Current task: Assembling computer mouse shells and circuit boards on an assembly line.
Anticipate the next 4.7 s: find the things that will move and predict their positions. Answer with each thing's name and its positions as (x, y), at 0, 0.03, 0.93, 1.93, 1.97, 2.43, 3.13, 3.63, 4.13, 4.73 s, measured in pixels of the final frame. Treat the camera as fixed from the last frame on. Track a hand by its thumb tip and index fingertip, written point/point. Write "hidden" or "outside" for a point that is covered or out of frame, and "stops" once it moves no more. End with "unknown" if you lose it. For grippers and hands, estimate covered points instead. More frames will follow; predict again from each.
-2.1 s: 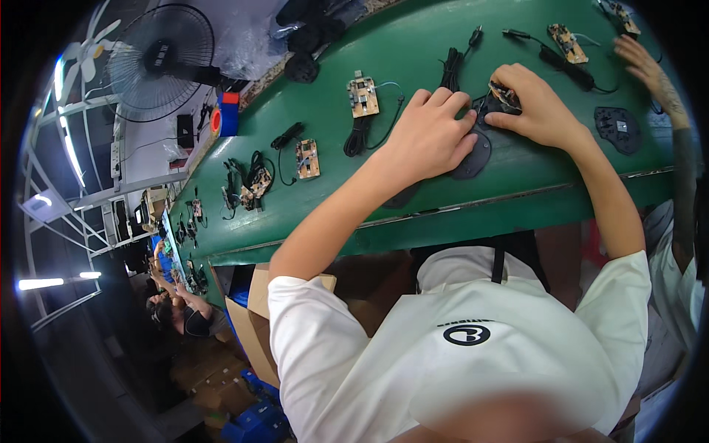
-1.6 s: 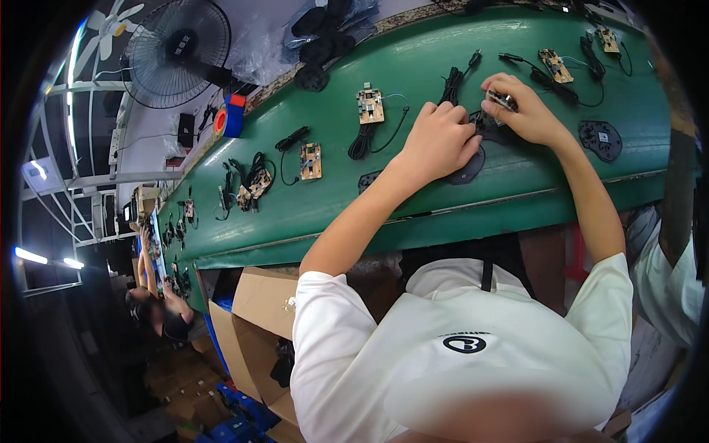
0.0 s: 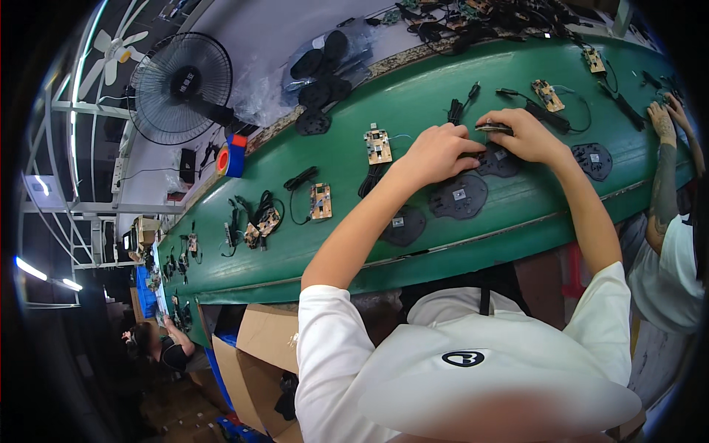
circuit board with USB cable: (493, 128) (492, 127) (483, 127) (486, 153) (487, 154) (485, 154) (468, 149) (468, 152) (476, 148) (475, 147)
black mouse bottom shell: (498, 162) (497, 161) (496, 161) (490, 165) (489, 165) (480, 163) (475, 164) (474, 167) (481, 163) (482, 162)
left hand: (475, 163)/(481, 150) (474, 163)/(481, 151) (472, 166)/(478, 148) (472, 160)/(480, 148) (472, 160)/(480, 148) (473, 171)/(475, 144) (462, 166)/(457, 145) (462, 168)/(458, 147) (465, 164)/(461, 146) (468, 160)/(463, 141)
right hand: (494, 137)/(485, 122) (494, 137)/(485, 122) (484, 135)/(484, 117) (506, 166)/(495, 151) (507, 166)/(496, 151) (497, 167)/(489, 153) (490, 156)/(483, 139) (491, 155)/(483, 141) (491, 146)/(487, 135) (495, 153)/(487, 136)

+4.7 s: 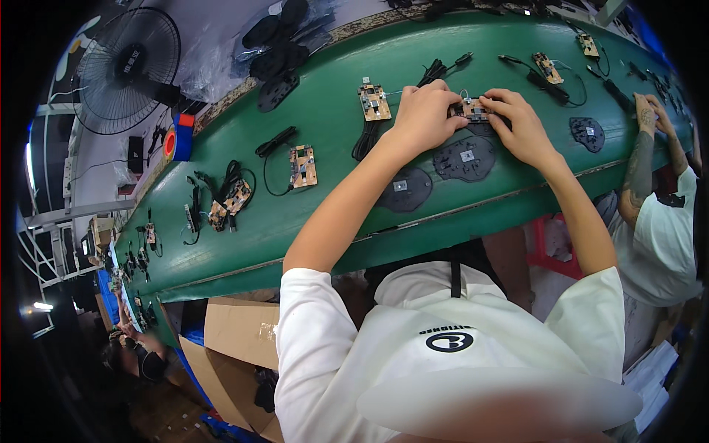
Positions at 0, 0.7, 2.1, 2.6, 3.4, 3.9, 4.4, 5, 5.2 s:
circuit board with USB cable: (471, 110) (471, 109) (466, 105) (471, 101) hidden hidden hidden (562, 98) (562, 98)
black mouse bottom shell: (479, 125) (476, 122) (471, 119) (478, 113) hidden hidden hidden (569, 108) (569, 108)
stack of black mouse shells: hidden hidden hidden hidden (269, 396) (272, 396) (277, 399) (206, 387) (266, 243)
left hand: (465, 123)/(458, 103) (462, 126)/(454, 104) (462, 124)/(459, 98) (467, 120)/(462, 94) (290, 370)/(268, 375) (289, 385)/(259, 391) (280, 388)/(265, 384) (208, 381)/(190, 368) (265, 246)/(248, 205)
right hand: (492, 117)/(483, 99) (483, 103)/(487, 100) (482, 115)/(483, 96) (484, 108)/(484, 92) (520, 66)/(518, 59) (512, 85)/(511, 82) (525, 104)/(522, 94) (488, 124)/(484, 115) (415, 166)/(402, 145)

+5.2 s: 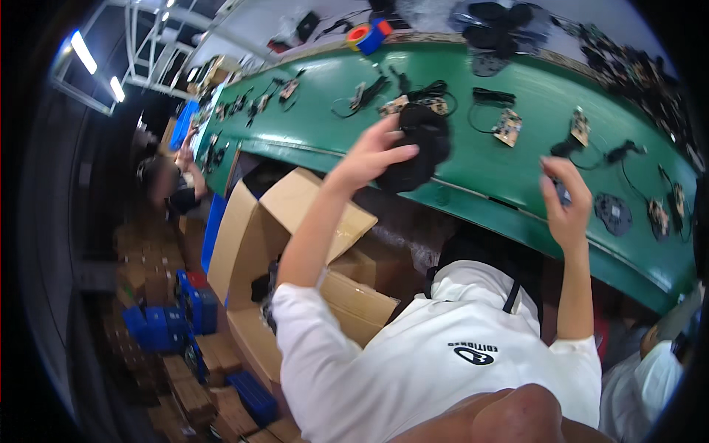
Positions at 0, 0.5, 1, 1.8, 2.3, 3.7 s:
stack of black mouse shells: (414, 148) (482, 161) (452, 145) (502, 99) (409, 50) (311, 79)
black mouse bottom shell: hidden (533, 147) (512, 158) (507, 169) stops
black mouse bottom shell: hidden hidden hidden hidden (513, 113) (440, 153)
left hand: (407, 152)/(410, 118) (489, 154)/(502, 129) (458, 137)/(464, 115) (501, 93)/(510, 81) (400, 42)/(409, 36) (291, 85)/(299, 77)
right hand: (547, 177)/(548, 157) (556, 151)/(557, 146) (530, 147)/(528, 139) (519, 102)/(529, 87) (510, 112)/(510, 103) (397, 123)/(389, 112)

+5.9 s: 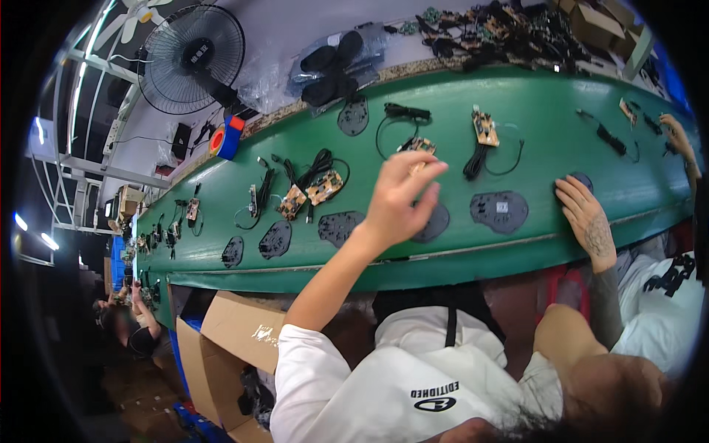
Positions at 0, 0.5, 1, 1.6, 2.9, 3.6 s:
stack of black mouse shells: hidden hidden hidden hidden (208, 208) (216, 249)
left hand: (432, 186)/(441, 166) (491, 214)/(496, 182) (541, 226)/(538, 206) (469, 164)/(464, 143) (212, 192)/(205, 185) (213, 247)/(202, 247)
right hand: (574, 195)/(572, 156) (610, 202)/(605, 171) (631, 205)/(625, 174) (659, 253)/(664, 215) (472, 96)/(474, 91) (463, 198)/(461, 186)

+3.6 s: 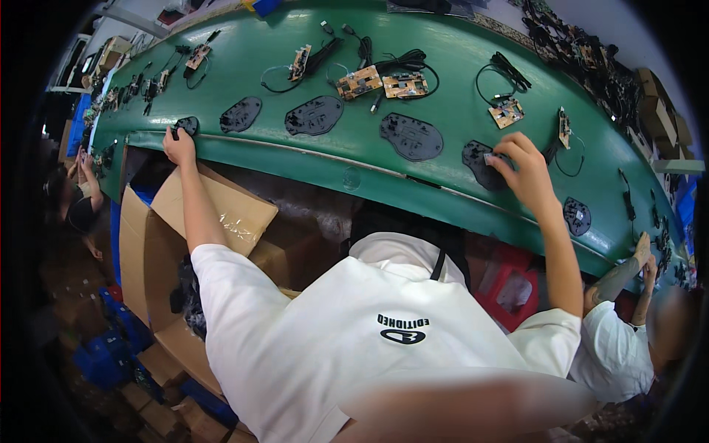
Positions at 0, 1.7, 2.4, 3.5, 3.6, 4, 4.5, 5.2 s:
black mouse bottom shell: (411, 136) (411, 136) (411, 136) (461, 157) (461, 157) (466, 163) stops
black mouse bottom shell: (314, 115) (314, 115) (314, 115) (336, 131) (322, 132) (316, 131) stops
black mouse bottom shell: (240, 114) (240, 114) (240, 114) (240, 114) (240, 114) (268, 117) (220, 104) (220, 104)
left hand: (180, 126)/(167, 124) (186, 126)/(176, 125) (181, 131)/(179, 132) (310, 135)/(325, 116) (298, 138)/(317, 120) (257, 120)/(255, 100) (194, 112)/(183, 105) (191, 104)/(179, 102)
right hand: (495, 159)/(498, 147) (515, 10)/(521, 8) (478, 132)/(477, 125) (472, 165)/(475, 158) (477, 165)/(478, 154) (486, 29)/(484, 20) (507, 24)/(509, 19) (402, 107)/(379, 98)

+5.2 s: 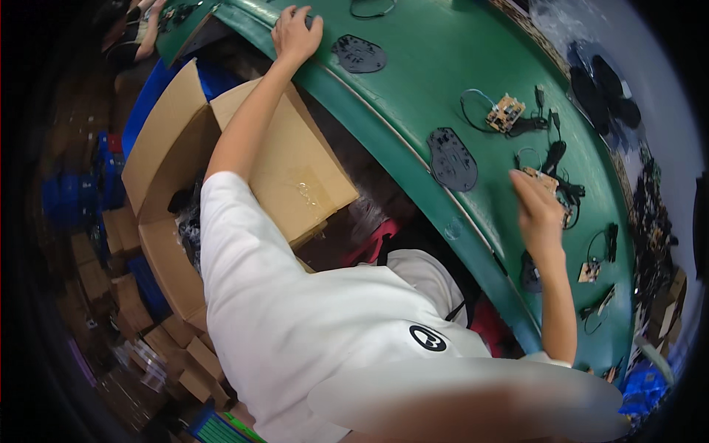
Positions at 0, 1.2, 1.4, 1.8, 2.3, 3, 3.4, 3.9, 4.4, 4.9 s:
stack of black mouse shells: (307, 24) (300, 21) (300, 21) (300, 21) (306, 22) (307, 28) (307, 29) (309, 28) (308, 27) (323, 22)
black mouse bottom shell: (452, 158) (460, 150) (458, 154) (470, 171) stops
left hand: (312, 16)/(298, 5) (448, 156)/(467, 126) (439, 159)/(456, 125) (347, 51)/(341, 30) (318, 33)/(299, 16) (337, 34)/(318, 16) (333, 34)/(318, 17) (333, 33)/(318, 16) (328, 33)/(317, 19) (329, 31)/(320, 9)
right hand: (525, 189)/(517, 171) (470, 164)/(473, 158) (471, 168)/(475, 163) (623, 157)/(630, 151) (592, 150)/(595, 145) (473, 72)/(462, 66) (497, 108)/(489, 100) (453, 95)/(456, 90) (421, 89)/(427, 80) (577, 88)/(587, 67)

